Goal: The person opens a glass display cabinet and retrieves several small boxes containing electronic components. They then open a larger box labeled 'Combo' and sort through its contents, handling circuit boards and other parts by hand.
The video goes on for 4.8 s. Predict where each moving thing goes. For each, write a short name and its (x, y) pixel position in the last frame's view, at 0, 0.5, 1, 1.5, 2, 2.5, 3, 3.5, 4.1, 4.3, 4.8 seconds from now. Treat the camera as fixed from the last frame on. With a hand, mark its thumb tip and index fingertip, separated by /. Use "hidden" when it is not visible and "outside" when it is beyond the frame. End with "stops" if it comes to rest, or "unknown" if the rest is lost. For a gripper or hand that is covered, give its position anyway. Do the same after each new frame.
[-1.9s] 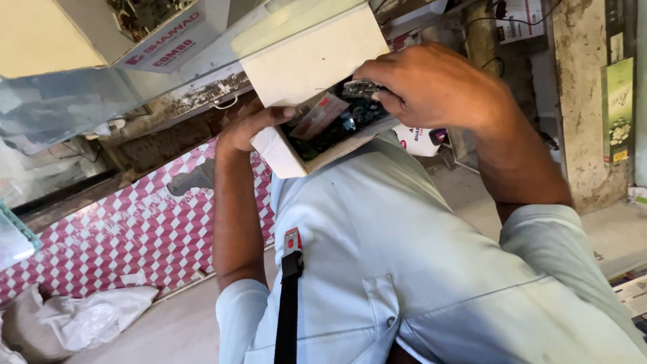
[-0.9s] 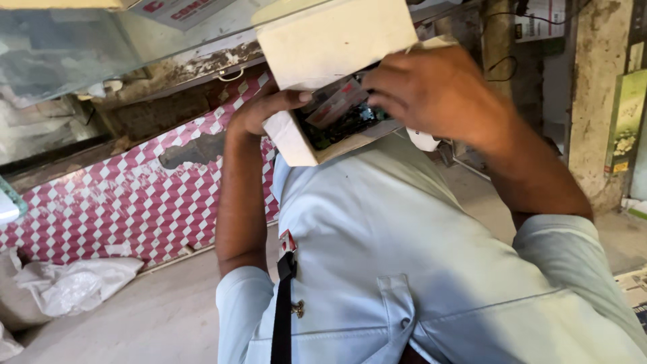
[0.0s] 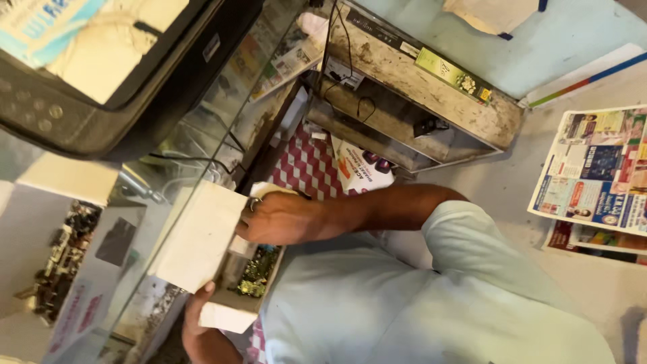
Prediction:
small white cardboard box of circuit boards: (233, 258) (252, 265) (254, 252) (256, 247) (248, 246) (249, 251) (255, 219) (263, 217) (253, 222) stops
white and orange packet: hidden hidden hidden hidden hidden hidden hidden hidden (257, 202) (264, 209) (271, 217)
small clear plastic case: hidden (250, 276) (249, 271) (247, 265) (253, 273) (245, 280) (202, 275) stops
left hand: (212, 284)/(221, 273) (226, 289)/(229, 275) (229, 275)/(229, 255) (230, 266)/(236, 245) (228, 265)/(241, 254) (225, 266)/(232, 257) (223, 246)/(229, 229) (231, 244)/(240, 227) (226, 250)/(233, 228) stops
right hand: (252, 230)/(242, 225) (278, 255)/(271, 246) (262, 259)/(249, 249) (270, 274)/(260, 253) (273, 273)/(261, 256) (276, 269)/(233, 255) (263, 214)/(246, 208) (260, 226)/(250, 224) (257, 197)/(256, 189) (264, 219)/(266, 203) (264, 224)/(267, 206)

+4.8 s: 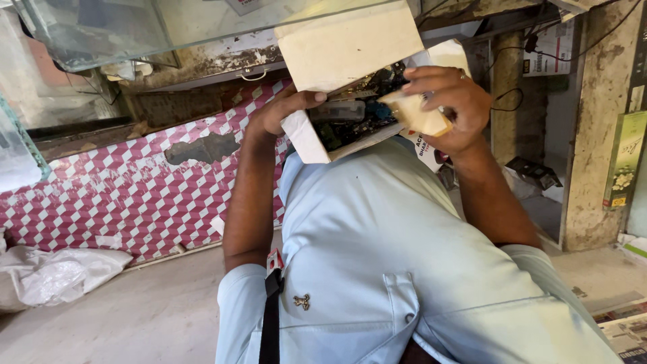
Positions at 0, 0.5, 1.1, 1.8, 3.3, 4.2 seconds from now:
small white cardboard box of circuit boards: (362, 93) (335, 82) (352, 86) (361, 92) (360, 98) (330, 106)
white and orange packet: (417, 111) (516, 30) hidden hidden hidden hidden
small clear plastic case: (339, 111) (339, 111) (339, 111) (339, 111) (329, 97) (328, 115)
left hand: (318, 99)/(331, 84) (286, 90)/(294, 78) (303, 96)/(306, 76) (322, 108)/(323, 87) (314, 107)/(322, 87) (297, 111)/(303, 92)
right hand: (405, 112)/(422, 96) (499, 38)/(495, 38) (556, 17)/(549, 18) (392, 122)/(383, 109) (370, 118)/(368, 107) (367, 130)/(370, 107)

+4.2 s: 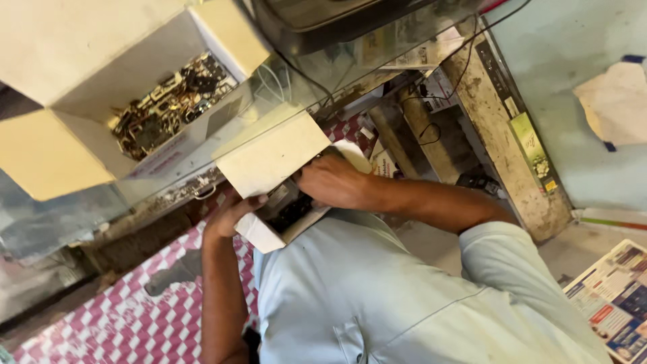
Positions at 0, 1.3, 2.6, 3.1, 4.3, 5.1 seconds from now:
small white cardboard box of circuit boards: (288, 187) (269, 194) (293, 185) (307, 167) (317, 172) (316, 171)
small clear plastic case: (280, 198) (293, 189) stops
left hand: (261, 199)/(263, 182) (248, 204)/(254, 199) (268, 192)/(274, 183) (278, 187)/(277, 173) (289, 187)/(293, 168) (285, 188)/(292, 172)
right hand: (322, 197)/(319, 180) (307, 224)/(320, 200) (331, 201)/(327, 190) (346, 185)/(330, 172) (349, 179)/(336, 162) (349, 171)/(342, 162)

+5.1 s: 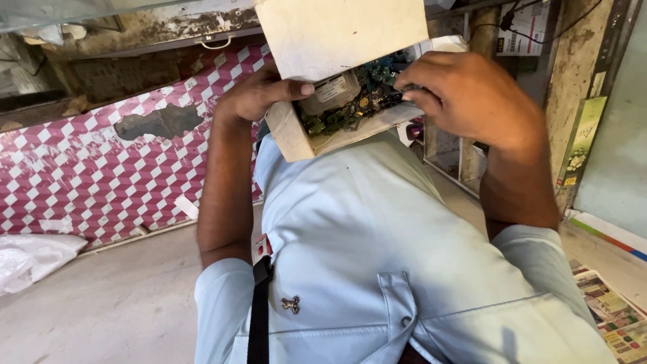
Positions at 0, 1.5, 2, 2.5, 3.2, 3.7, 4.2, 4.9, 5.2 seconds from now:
small white cardboard box of circuit boards: (352, 83) (348, 82) (347, 82) (342, 79) (342, 79) (343, 77) (345, 78) (294, 86) (286, 87)
narrow dark circuit board: (402, 91) (409, 74) (394, 97) (368, 90) (377, 88) (379, 89) (378, 84) hidden hidden
left hand: (308, 92)/(318, 73) (302, 93)/(308, 69) (301, 92)/(308, 66) (293, 88)/(305, 70) (293, 89)/(303, 66) (294, 89)/(302, 66) (299, 87)/(304, 63) (250, 95)/(252, 68) (245, 99)/(257, 81)
right hand: (406, 99)/(401, 83) (425, 56)/(422, 64) (410, 71)/(407, 79) (394, 121)/(397, 103) (401, 90)/(397, 78) (405, 87)/(399, 79) (397, 93)/(396, 71) (291, 139)/(302, 138) (279, 136)/(290, 134)

